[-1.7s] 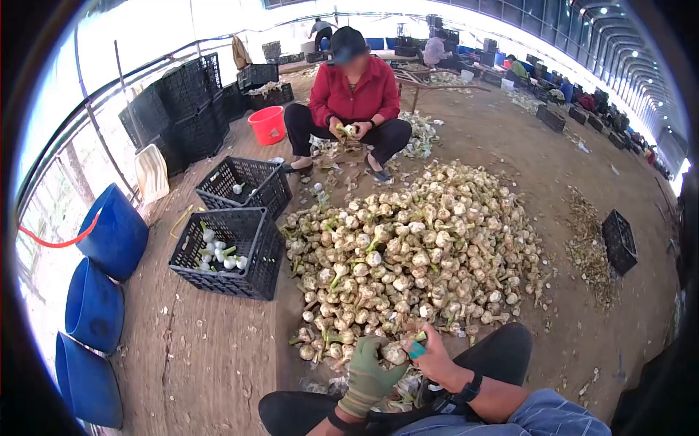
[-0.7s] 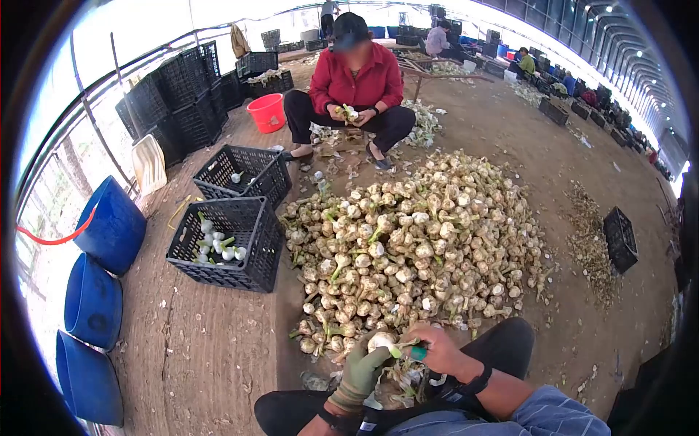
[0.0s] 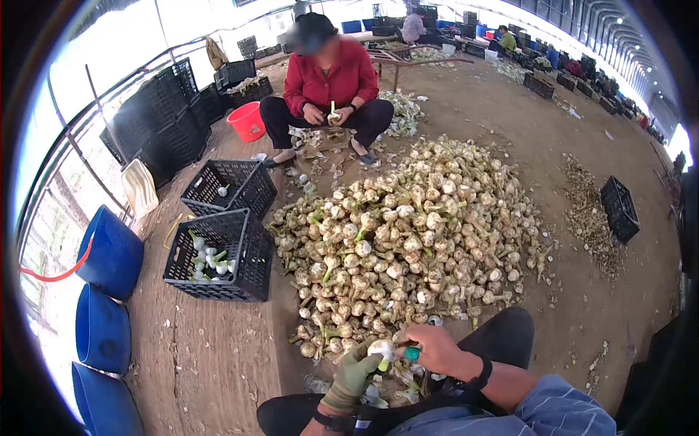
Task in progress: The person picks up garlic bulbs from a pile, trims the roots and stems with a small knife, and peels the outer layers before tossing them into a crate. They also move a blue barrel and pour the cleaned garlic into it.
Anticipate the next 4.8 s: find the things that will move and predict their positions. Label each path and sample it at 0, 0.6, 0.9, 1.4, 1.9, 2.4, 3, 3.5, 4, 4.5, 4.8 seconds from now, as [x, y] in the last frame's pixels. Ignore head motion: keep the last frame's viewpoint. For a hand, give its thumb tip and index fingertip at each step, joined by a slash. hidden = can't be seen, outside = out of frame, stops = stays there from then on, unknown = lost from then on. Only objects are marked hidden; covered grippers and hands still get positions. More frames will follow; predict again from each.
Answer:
garlic bulb with green stem: [381, 351] [388, 350] [397, 353] [383, 351] [393, 361] [391, 356] [390, 355] [384, 357] [380, 351] [391, 353] [391, 340]
small knife: [406, 351] [416, 333] [434, 322] [409, 355] [416, 341] [410, 360] [419, 346] [406, 361] [412, 347] [406, 354] [407, 356]
left hand: [378, 356]/[381, 343] [384, 360]/[389, 349] [394, 367]/[396, 353] [393, 368]/[388, 351] [395, 369]/[394, 359] [401, 376]/[394, 358] [398, 368]/[390, 350] [392, 370]/[386, 346] [389, 365]/[383, 345] [387, 373]/[383, 351] [389, 366]/[384, 341]
right hand: [399, 354]/[401, 342] [412, 329]/[413, 327] [429, 314]/[425, 317] [403, 361]/[401, 349] [406, 345]/[407, 341] [403, 365]/[403, 359] [414, 336]/[409, 328] [397, 364]/[399, 355] [403, 347]/[403, 344] [402, 353]/[401, 348] [400, 355]/[398, 344]

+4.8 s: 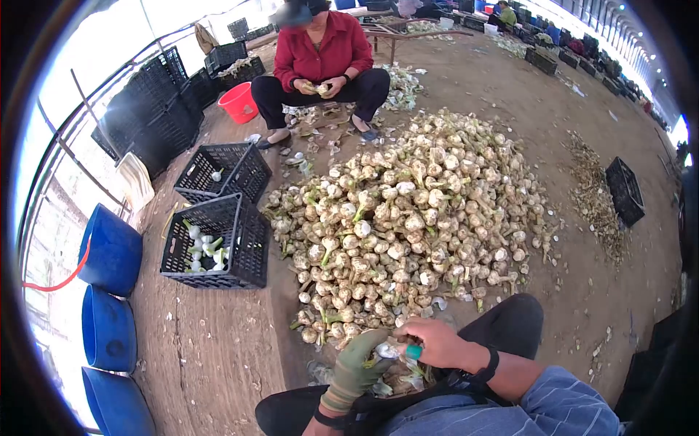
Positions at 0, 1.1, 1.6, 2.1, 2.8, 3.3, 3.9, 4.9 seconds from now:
garlic bulb with green stem: [388, 350] [334, 347] [205, 180] [199, 167] [199, 167] [199, 167] [199, 167] hidden
garlic bulb with green stem: hidden hidden hidden [364, 333] [363, 328] [397, 351] [390, 350] [371, 326]
small knife: [408, 350] [380, 334] [310, 247] [339, 277] [384, 319] [407, 345] [420, 340] hidden
left hand: [390, 360]/[384, 335] [371, 346]/[353, 325] [301, 334]/[281, 318] [294, 334]/[281, 322] [380, 337]/[359, 314] [409, 363]/[388, 336] [401, 366]/[387, 335] [380, 340]/[365, 312]
right hand: [401, 349]/[399, 337] [373, 333]/[367, 327] [304, 244]/[308, 236] [373, 329]/[371, 322] [369, 311]/[359, 320] [396, 344]/[402, 332] [405, 347]/[395, 330] [389, 322]/[392, 307]

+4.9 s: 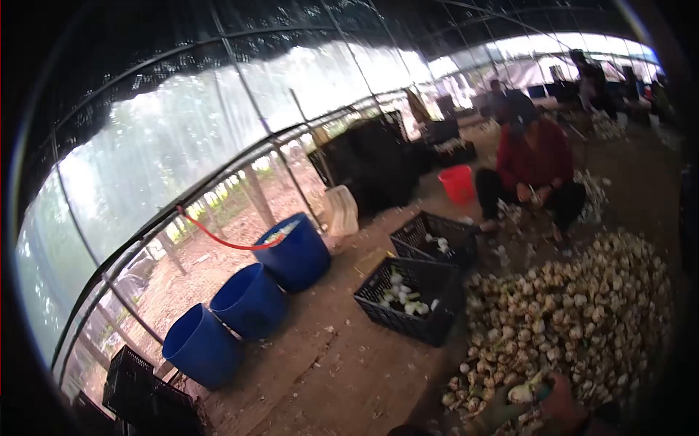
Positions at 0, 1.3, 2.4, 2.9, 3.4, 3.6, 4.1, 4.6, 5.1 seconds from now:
garlic bulb with green stem: [523, 392] hidden [282, 238] [272, 241] [263, 240] [266, 245] [259, 251] [232, 230] [231, 216]
red water hose: [232, 245] [232, 245] [209, 251] [196, 255] [182, 276] [186, 274] [191, 269] [195, 255] [195, 255]

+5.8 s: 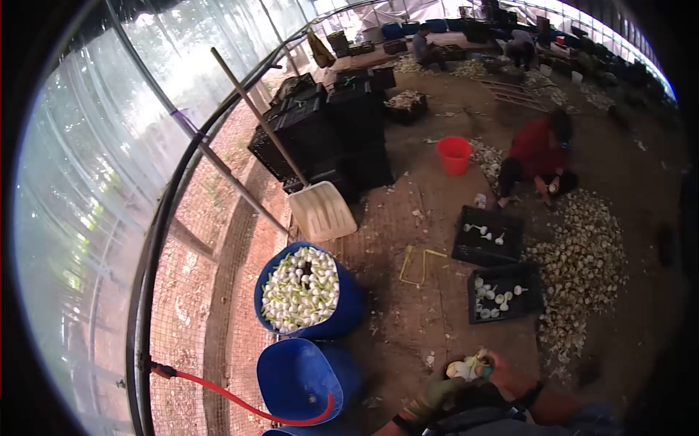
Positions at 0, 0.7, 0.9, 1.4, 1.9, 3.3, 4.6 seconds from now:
garlic bulb with green stem: [461, 371] [535, 386] [572, 386] [613, 367] [642, 307] [606, 310] [603, 335]
small knife: hidden hidden [578, 394] [623, 353] [651, 317] [613, 309] [606, 325]
left hand: [461, 379]/[465, 361] [529, 379]/[535, 381] [576, 376]/[575, 382] [609, 361]/[606, 372] [646, 303]/[642, 311] [610, 311]/[602, 310] [605, 336]/[601, 329]
right hand: [476, 368]/[473, 361] [551, 394]/[548, 387] [577, 394]/[578, 385] [624, 374]/[626, 366] [650, 312]/[648, 314] [613, 311]/[612, 310] [605, 326]/[604, 323]

